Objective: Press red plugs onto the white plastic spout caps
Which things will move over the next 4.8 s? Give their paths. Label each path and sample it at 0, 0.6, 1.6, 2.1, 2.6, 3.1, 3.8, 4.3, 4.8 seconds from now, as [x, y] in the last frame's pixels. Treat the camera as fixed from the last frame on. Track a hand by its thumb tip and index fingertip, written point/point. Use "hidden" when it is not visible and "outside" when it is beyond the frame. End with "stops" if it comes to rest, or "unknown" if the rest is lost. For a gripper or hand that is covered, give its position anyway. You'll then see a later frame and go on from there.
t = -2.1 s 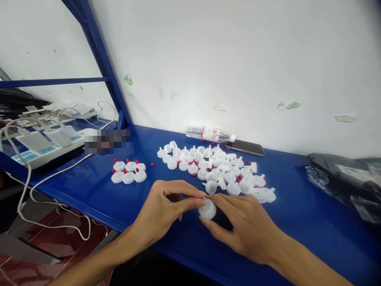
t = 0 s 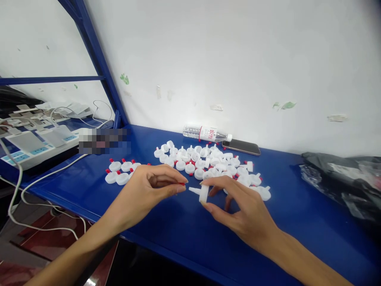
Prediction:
white spout cap: [203, 193] [206, 192] [92, 156] [102, 168] stops
white spout cap: hidden hidden hidden hidden hidden hidden [235, 189] [232, 188] [208, 196]
small red plug: [183, 184] [194, 187] [118, 165] [97, 159] stops
small red plug: [149, 165] [149, 165] [149, 165] [149, 165] [149, 165] [149, 165] [163, 180] [176, 194] hidden
left hand: [189, 189]/[188, 186] [196, 190]/[193, 184] [97, 148]/[95, 153] [108, 164]/[106, 163] [127, 150]/[131, 153] [139, 153]/[150, 157] [145, 155]/[150, 159] [166, 192]/[174, 197] unknown
right hand: [207, 201]/[203, 186] [209, 200]/[205, 184] [216, 200]/[207, 186] [211, 205]/[202, 198] [218, 197]/[207, 198] [226, 186]/[214, 186] [249, 171]/[236, 167] [222, 192]/[217, 177] [210, 204]/[209, 189]

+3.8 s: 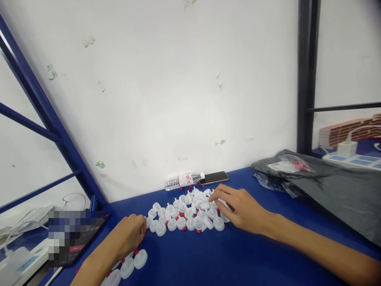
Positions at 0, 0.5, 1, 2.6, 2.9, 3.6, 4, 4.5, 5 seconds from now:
white spout cap: [218, 223] [219, 223] [204, 242] [192, 284] [155, 273] [143, 274] stops
white spout cap: hidden hidden [199, 224] [199, 224] [199, 224] [204, 233] [209, 238] [205, 250] [205, 258]
small red plug: [162, 253] [178, 261] hidden hidden hidden [139, 266] stops
small red plug: hidden hidden hidden hidden [206, 256] [206, 256] [200, 248] [193, 238] [201, 247]
left hand: [138, 232]/[144, 235] [168, 263]/[177, 264] unknown
right hand: [219, 203]/[212, 203] [216, 232]/[206, 219] [207, 250]/[203, 236] [208, 268]/[201, 262] [210, 248]/[197, 238] [211, 241]/[197, 231] [211, 236]/[204, 239] [216, 253]/[205, 265] [210, 262]/[207, 273]

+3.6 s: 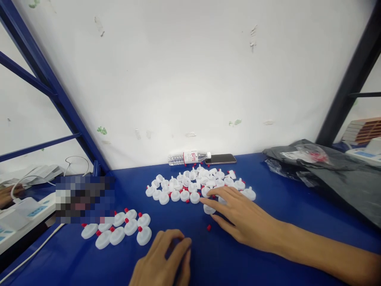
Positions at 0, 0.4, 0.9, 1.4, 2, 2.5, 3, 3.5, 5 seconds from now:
white spout cap: [209, 207] [214, 212] [211, 223] [212, 230] [171, 217] [160, 218] stops
white spout cap: hidden hidden hidden hidden [228, 200] [231, 206] [205, 204] [205, 203] [207, 218]
small red plug: [209, 228] [205, 220] [199, 210] [208, 220] [175, 215] [155, 212] stops
right hand: [215, 215]/[201, 204] [215, 210]/[207, 212] [220, 226]/[208, 235] [217, 234]/[211, 243] [220, 193]/[222, 196] [219, 192]/[224, 198] [220, 197]/[215, 194] [219, 200]/[219, 201] [213, 200]/[212, 204]

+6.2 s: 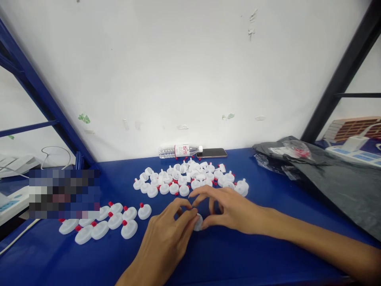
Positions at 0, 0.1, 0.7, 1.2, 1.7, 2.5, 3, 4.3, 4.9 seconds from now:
white spout cap: [198, 222] [191, 219] [151, 223] [149, 222] stops
white spout cap: hidden hidden [229, 188] [203, 201] [183, 223] [180, 226] [186, 233] [187, 236] [186, 232]
small red plug: hidden hidden hidden hidden hidden [200, 195] [196, 223] [193, 230] hidden
left hand: [190, 217]/[199, 212] [184, 213]/[190, 212] [142, 212]/[144, 223] [190, 217]/[186, 202] [181, 220]/[185, 217] [184, 229]/[181, 217] [190, 242]/[192, 221] [188, 246]/[188, 212] [180, 244]/[196, 222]
right hand: [200, 225]/[191, 199] [204, 203]/[199, 188] [220, 186]/[233, 184] [204, 205]/[205, 197] [214, 180]/[213, 180] [204, 199]/[204, 199] [195, 228]/[194, 226] [194, 236]/[191, 231] [195, 231]/[183, 211]

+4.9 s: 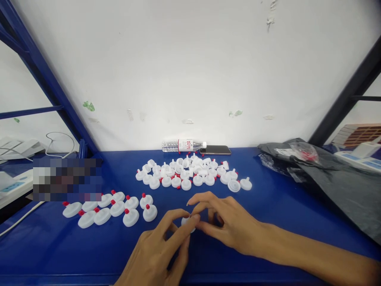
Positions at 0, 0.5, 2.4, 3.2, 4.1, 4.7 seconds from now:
white spout cap: [188, 224] [174, 222] [113, 224] stops
white spout cap: [245, 184] hidden [166, 221] [180, 230] [185, 240] [178, 229]
small red plug: hidden hidden [238, 176] [206, 200] [196, 234] hidden
left hand: [181, 236]/[199, 216] [168, 222]/[175, 213] [170, 220]/[177, 210] [188, 237]/[187, 220] [193, 251]/[190, 207] [175, 238]/[187, 222]
right hand: [196, 225]/[186, 204] [220, 171]/[215, 169] [242, 177]/[238, 173] [203, 205]/[201, 202] [191, 245]/[186, 242] [195, 231]/[188, 215]

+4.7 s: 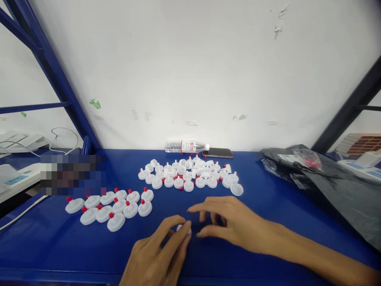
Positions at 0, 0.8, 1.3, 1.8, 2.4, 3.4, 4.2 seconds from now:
white spout cap: [182, 230] [153, 217] stops
white spout cap: [237, 189] [231, 185] [192, 233] [187, 231] [193, 237] [191, 235] [185, 225]
small red plug: hidden hidden [245, 185] [241, 185] [210, 210] [197, 223] hidden
left hand: [178, 239]/[190, 223] [160, 222]/[164, 195] [194, 237]/[193, 218] [191, 235]/[196, 217] [194, 247]/[190, 210] [191, 243]/[194, 216] [172, 237]/[184, 221]
right hand: [199, 233]/[191, 216] [224, 185]/[226, 186] [209, 249]/[206, 222] [240, 179]/[250, 187] [211, 206]/[208, 214] [197, 223]/[197, 235] [201, 222]/[191, 217]

